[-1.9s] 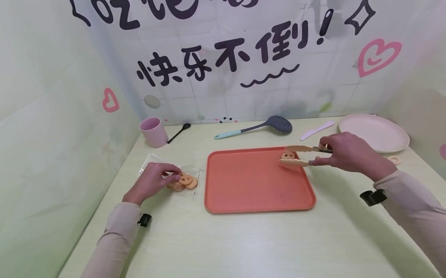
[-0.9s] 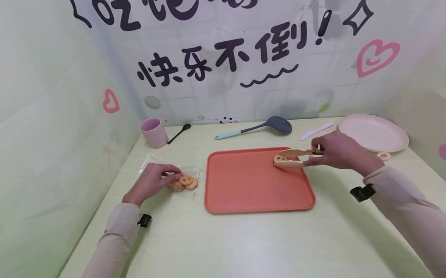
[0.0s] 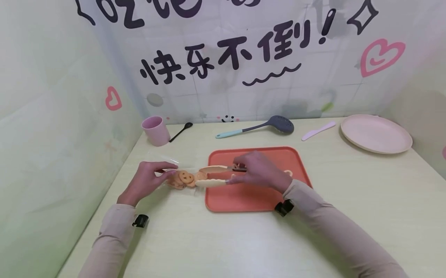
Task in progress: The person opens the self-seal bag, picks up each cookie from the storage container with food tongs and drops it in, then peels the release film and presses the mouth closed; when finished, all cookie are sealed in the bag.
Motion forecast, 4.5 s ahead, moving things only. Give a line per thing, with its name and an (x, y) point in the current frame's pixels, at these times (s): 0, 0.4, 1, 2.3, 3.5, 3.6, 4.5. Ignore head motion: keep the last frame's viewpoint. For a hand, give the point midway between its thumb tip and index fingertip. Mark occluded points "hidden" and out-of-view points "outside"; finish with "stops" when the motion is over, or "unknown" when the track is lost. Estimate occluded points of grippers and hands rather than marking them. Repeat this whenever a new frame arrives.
beige food tongs: (236, 175) (224, 175) (213, 171) (220, 173) (211, 163) (213, 162) (227, 163)
smiley-face cookie: (202, 176) (193, 175) (184, 171) (192, 176) (187, 169) (190, 168) (199, 171)
left hand: (176, 172) (177, 171) (179, 169) (180, 173) (182, 165) (182, 165) (186, 167)
right hand: (232, 180) (223, 181) (210, 176) (217, 178) (211, 167) (213, 167) (225, 169)

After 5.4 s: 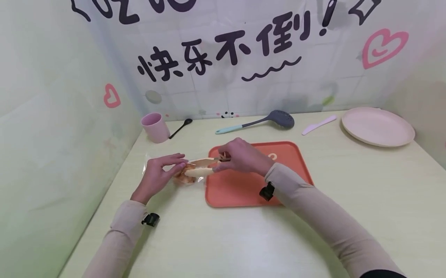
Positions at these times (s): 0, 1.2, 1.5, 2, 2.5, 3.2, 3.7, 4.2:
beige food tongs: (223, 164) (247, 156) (292, 151) (344, 153) (346, 158) stops
right hand: (222, 169) (246, 163) (287, 152) (344, 153) (347, 157) (348, 159) (347, 159) (332, 142)

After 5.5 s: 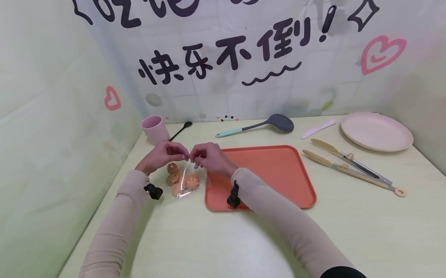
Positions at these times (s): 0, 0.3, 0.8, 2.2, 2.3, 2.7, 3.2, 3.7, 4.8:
clear self-seal bag of cookies: (183, 178) (186, 180) (188, 179) (190, 178) (190, 178) (188, 173) (183, 170) (176, 165) (174, 165)
thin release film strip: hidden hidden hidden hidden hidden (212, 155) (224, 149) (291, 146) (354, 191)
left hand: (188, 157) (190, 156) (193, 151) (196, 154) (195, 153) (184, 149) (171, 143) (166, 137) (157, 138)
right hand: (193, 160) (193, 157) (194, 156) (203, 154) (205, 152) (220, 148) (244, 142) (307, 132) (330, 171)

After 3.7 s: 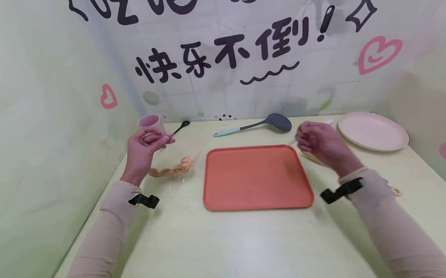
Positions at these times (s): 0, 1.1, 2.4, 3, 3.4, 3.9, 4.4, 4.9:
clear self-seal bag of cookies: (174, 164) (172, 164) (206, 150) (210, 149) (222, 148) (246, 147) (254, 148) (249, 151)
thin release film strip: (290, 145) (352, 190) (348, 188) stops
left hand: (164, 136) (154, 137) (192, 118) (192, 115) (185, 117) (220, 136) (232, 137) (236, 137)
right hand: (305, 132) (327, 170) (228, 137) (228, 136) (235, 131) (254, 121) (261, 119) (257, 121)

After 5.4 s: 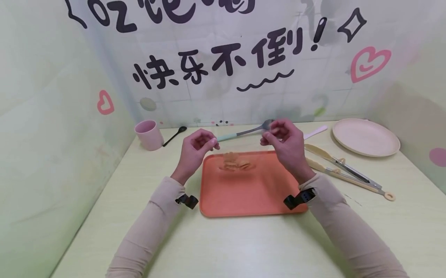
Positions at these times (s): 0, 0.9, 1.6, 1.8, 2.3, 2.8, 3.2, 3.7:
clear self-seal bag of cookies: (238, 155) (238, 163) (239, 166) (237, 165) (235, 165) (225, 168) (220, 164) hidden
left hand: (217, 140) (216, 140) (210, 141) (208, 141) (218, 144) (222, 146) (210, 147) unknown
right hand: (267, 131) (263, 137) (269, 142) (268, 143) (267, 143) (231, 156) (242, 151) unknown

